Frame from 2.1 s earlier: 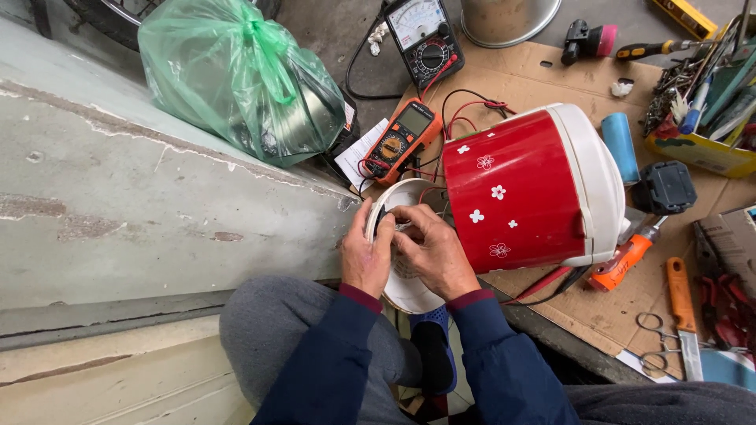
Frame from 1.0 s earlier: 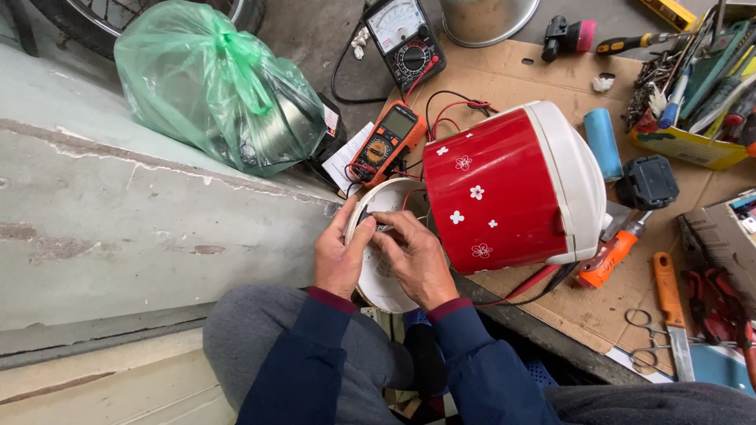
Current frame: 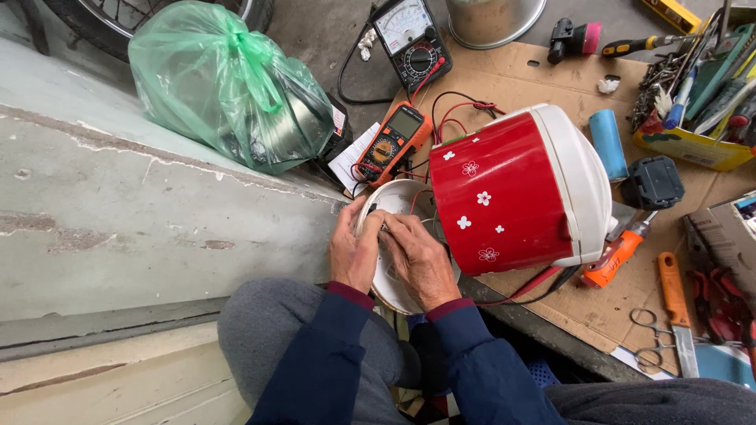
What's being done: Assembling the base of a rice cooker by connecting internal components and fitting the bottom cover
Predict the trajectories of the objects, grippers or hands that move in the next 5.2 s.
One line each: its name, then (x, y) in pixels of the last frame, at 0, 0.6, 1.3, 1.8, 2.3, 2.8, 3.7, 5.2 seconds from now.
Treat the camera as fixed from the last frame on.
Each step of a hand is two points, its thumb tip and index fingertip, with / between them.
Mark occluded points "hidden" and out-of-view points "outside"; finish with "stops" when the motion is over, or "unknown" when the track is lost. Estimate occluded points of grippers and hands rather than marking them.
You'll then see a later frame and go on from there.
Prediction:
left hand: (382, 209)/(366, 194) (385, 203)/(378, 190) (381, 216)/(376, 191) (379, 218)/(379, 188) (383, 227)/(367, 189) (381, 233)/(360, 189) (386, 279)/(359, 215) (381, 257)/(379, 222)
right hand: (383, 233)/(379, 215) (386, 232)/(384, 208) (388, 232)/(389, 208) (407, 232)/(403, 216) (410, 233)/(406, 214) (403, 248)/(387, 222) (403, 260)/(415, 240) (412, 250)/(420, 235)

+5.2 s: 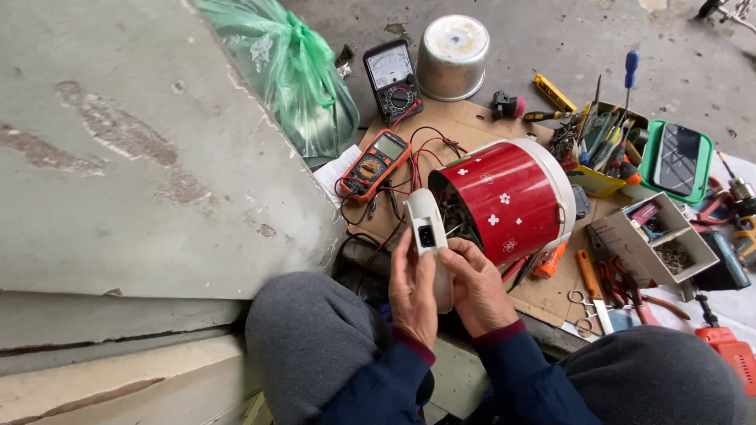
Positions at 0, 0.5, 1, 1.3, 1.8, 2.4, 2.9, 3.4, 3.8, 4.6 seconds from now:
red rice cooker body with white flowers: (502, 201) (502, 201) (502, 201) (502, 201) (508, 194) (506, 196) (520, 173) (542, 213) (542, 213) (551, 196)
white round vented bottom cover: (430, 248) (439, 258) (436, 256) (441, 259) (456, 258) (479, 244) (522, 252) (639, 220) (678, 201) (658, 229)
left hand: (429, 259)/(413, 230) (414, 250)/(406, 230) (447, 266)/(414, 239) (439, 264)/(411, 240) (416, 265)/(430, 260) (425, 241)/(421, 244) (457, 270)/(459, 258) (658, 242)/(631, 219) (723, 263)/(701, 215) (547, 188)/(551, 163)
right hand: (448, 255)/(445, 246) (437, 266)/(442, 251) (444, 270)/(440, 250) (491, 242)/(506, 222) (515, 201)/(525, 162) (556, 224)/(555, 197) (582, 221)/(573, 209) (650, 306)/(664, 241) (647, 278)/(680, 267) (677, 271)/(694, 268)

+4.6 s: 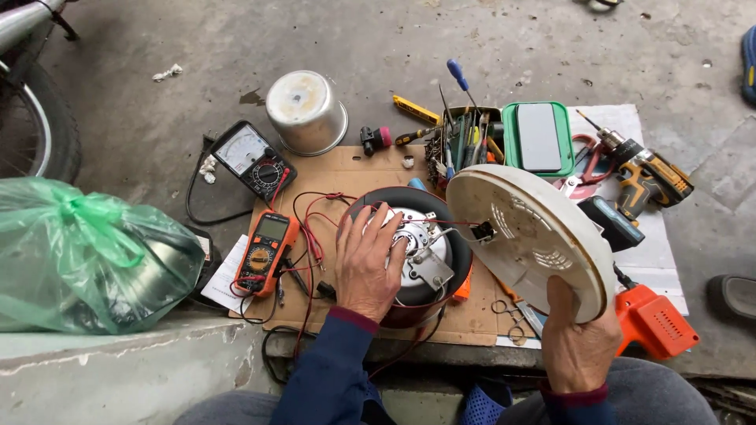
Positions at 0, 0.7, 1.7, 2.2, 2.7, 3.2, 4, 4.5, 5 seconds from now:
red rice cooker body with white flowers: (408, 254) (407, 249) (407, 249) (407, 249) (404, 254) (393, 275) (384, 282) (387, 267) (384, 264)
white round vented bottom cover: (530, 241) (533, 237) (532, 235) (532, 235) (525, 236) (441, 234) (424, 223) (426, 163) (418, 170)
left hand: (404, 243)/(399, 215) (425, 259)/(407, 219) (425, 257)/(408, 216) (424, 257)/(409, 216) (341, 228)/(336, 210) (347, 265)/(331, 238) (344, 266)/(328, 239) (346, 270)/(324, 244) (347, 271)/(324, 246)
right hand: (557, 284)/(575, 272) (557, 284)/(571, 273) (558, 283)/(572, 268) (558, 285)/(574, 267) (555, 286)/(567, 275) (477, 272)/(494, 231) (444, 266)/(460, 223) (457, 182)/(472, 170) (442, 180)/(470, 168)

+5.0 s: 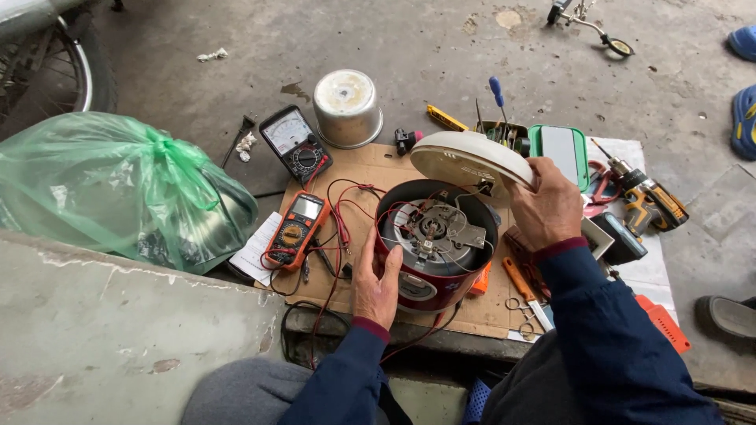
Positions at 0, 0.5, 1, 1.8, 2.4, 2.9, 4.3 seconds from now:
red rice cooker body with white flowers: (435, 244) (435, 242) (436, 244) (430, 266) (423, 270) (428, 260) (431, 263)
white round vented bottom cover: (474, 164) (471, 160) (473, 164) (438, 225) (425, 221) (434, 212) (435, 219)
left hand: (401, 245)/(375, 224) (404, 248)/(375, 228) (406, 248)/(375, 226) (385, 248)/(373, 221) (403, 245)/(364, 218) (387, 223)/(368, 210) (411, 227)/(373, 196)
right hand: (497, 174)/(521, 168) (493, 179)/(521, 165) (504, 176)/(526, 169) (451, 273)/(468, 220) (438, 277)/(459, 220) (470, 202)/(478, 195) (477, 199)/(478, 205)

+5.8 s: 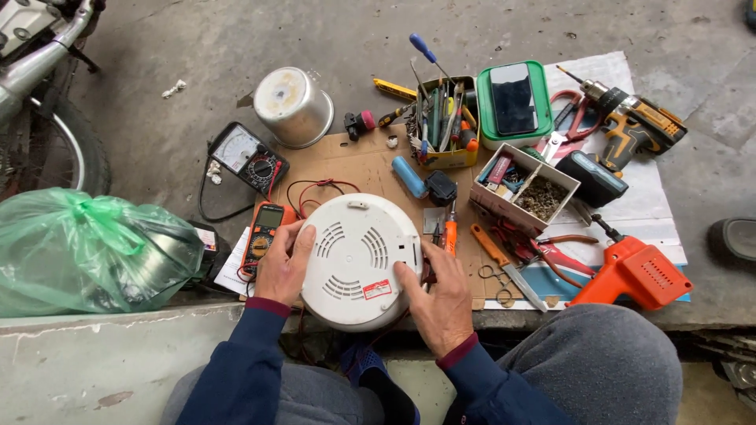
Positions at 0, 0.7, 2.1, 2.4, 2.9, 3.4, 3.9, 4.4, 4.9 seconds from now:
red rice cooker body with white flowers: (358, 269) (357, 266) (347, 262) (350, 259) (342, 263) (341, 262) (338, 257) (331, 245) (326, 239)
white round vented bottom cover: (358, 260) (357, 260) (331, 216) (332, 212) (325, 222) (321, 214) (321, 211) (303, 212) (298, 208)
left hand: (309, 234)/(307, 229) (333, 222)/(316, 209) (306, 241)/(276, 215) (295, 234)/(276, 219) (308, 239)/(269, 220) (320, 236)/(280, 208) (309, 228)/(267, 202) (279, 231)/(246, 222) (260, 234)/(240, 221)
right hand: (400, 269)/(421, 242) (399, 283)/(423, 250) (374, 201)/(399, 187) (367, 206)/(398, 193) (356, 228)/(391, 207) (362, 223)/(389, 206) (348, 250)/(385, 214) (328, 262)/(346, 213) (328, 254)/(344, 212)

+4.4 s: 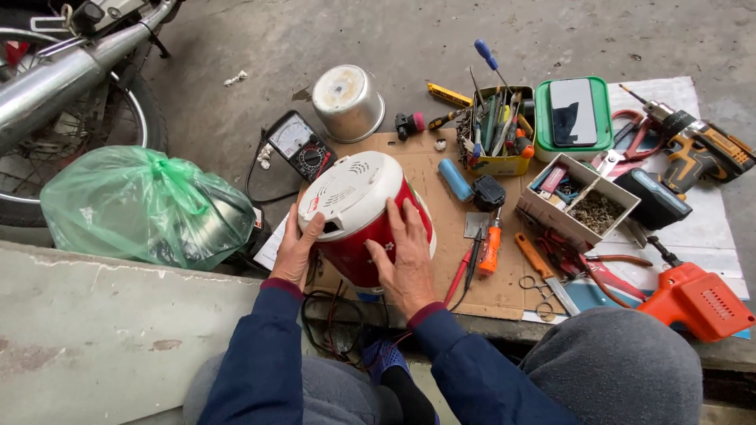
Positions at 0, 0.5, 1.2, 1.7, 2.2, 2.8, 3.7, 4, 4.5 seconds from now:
red rice cooker body with white flowers: (371, 228) (366, 223) (369, 229) (382, 240) (375, 239) (404, 238) (406, 245) (415, 243) (427, 264)
white round vented bottom cover: (348, 194) (344, 191) (355, 201) (371, 204) (366, 205) (406, 208) (450, 228) (461, 226) (482, 254)
left hand: (326, 208)/(293, 201) (306, 211)/(287, 201) (346, 217)/(290, 204) (379, 226)/(310, 203) (378, 225)/(311, 199) (400, 270)/(343, 209) (431, 291)/(383, 221) (450, 293)/(402, 228) (374, 258)/(378, 263)
right hand: (367, 242)/(390, 197) (368, 235)/(388, 197) (353, 243)/(384, 204) (403, 135)/(430, 92) (372, 181)/(395, 154) (433, 184)/(445, 170) (447, 185)/(469, 182) (432, 178)/(455, 153) (459, 207)/(492, 198)

